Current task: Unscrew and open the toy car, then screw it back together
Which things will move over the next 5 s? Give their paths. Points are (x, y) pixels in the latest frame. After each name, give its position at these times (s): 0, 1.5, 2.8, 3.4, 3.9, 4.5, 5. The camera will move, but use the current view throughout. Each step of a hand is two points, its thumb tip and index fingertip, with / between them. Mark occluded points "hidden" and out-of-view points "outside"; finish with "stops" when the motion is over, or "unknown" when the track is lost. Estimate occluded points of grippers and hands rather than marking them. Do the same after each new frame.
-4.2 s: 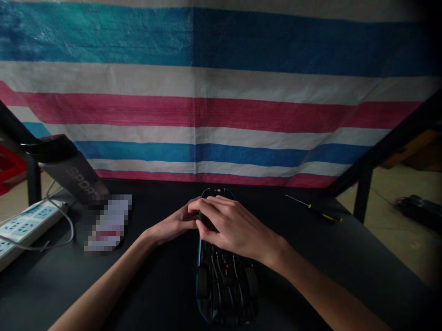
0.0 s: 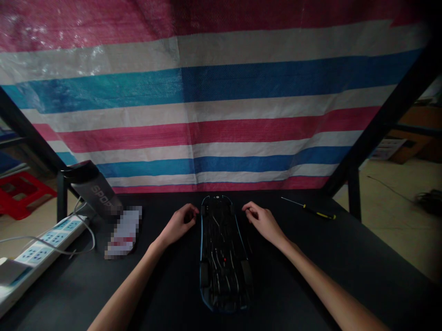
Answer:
black-handled screwdriver: (253, 222) (250, 212) (244, 218) stops
left hand: (196, 219)/(199, 215) (198, 212)/(200, 210) (209, 222)/(202, 200) (209, 223)/(205, 204) stops
right hand: (247, 212)/(243, 212) (248, 211)/(247, 202) (239, 217)/(239, 218) (237, 217)/(230, 212) (237, 216)/(235, 217) (239, 216)/(237, 215) (239, 217)/(240, 220)

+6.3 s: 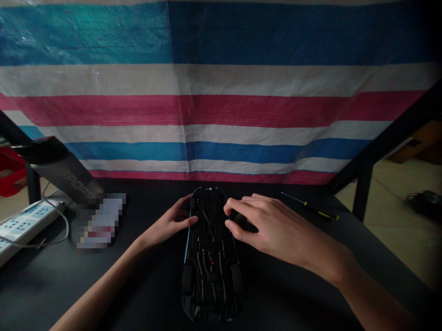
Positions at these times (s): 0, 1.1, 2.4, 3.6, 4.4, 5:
right hand: (231, 221)/(226, 216) (238, 221)/(231, 221) (240, 225)/(236, 226) (236, 220)/(232, 221) (234, 220)/(232, 221) (236, 215)/(230, 213)

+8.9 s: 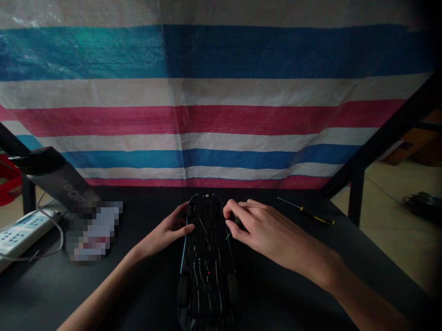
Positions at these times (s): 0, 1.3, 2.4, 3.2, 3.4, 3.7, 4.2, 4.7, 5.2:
black-handled screwdriver: (235, 224) (236, 227) (237, 224) (241, 218) (252, 213) (248, 241) (245, 249) stops
left hand: (193, 226)/(194, 202) (193, 226)/(194, 202) (193, 226)/(195, 202) (194, 216)/(192, 193) (219, 246)/(227, 230) (223, 255)/(230, 237) (226, 258)/(230, 239) (229, 253)/(227, 246) (229, 245)/(226, 243)
right hand: (229, 224)/(226, 223) (231, 227)/(227, 225) (230, 227)/(230, 223) (238, 220)/(236, 215) (245, 216)/(245, 216) (235, 228)/(231, 218) (234, 235)/(230, 225) (233, 237)/(227, 226) (231, 238)/(223, 229)

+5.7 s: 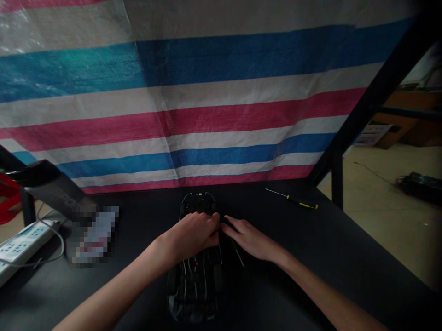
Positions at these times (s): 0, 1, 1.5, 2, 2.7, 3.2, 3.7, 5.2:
black-handled screwdriver: (231, 238) (236, 230) (238, 228) (239, 229) (238, 229) (239, 229) (240, 229) (235, 234)
left hand: (215, 232)/(215, 232) (212, 231)/(212, 232) (216, 242)/(215, 234) (212, 231)/(213, 235) (216, 235)/(215, 231) (217, 243)/(218, 228) (219, 244)/(216, 230) (216, 239)/(217, 234)
right hand: (218, 226)/(213, 222) (225, 217)/(224, 226) (227, 215)/(221, 215) (227, 214)/(223, 209) (228, 214)/(223, 210) (228, 215)/(222, 211) (227, 215)/(221, 212) (224, 223)/(221, 213)

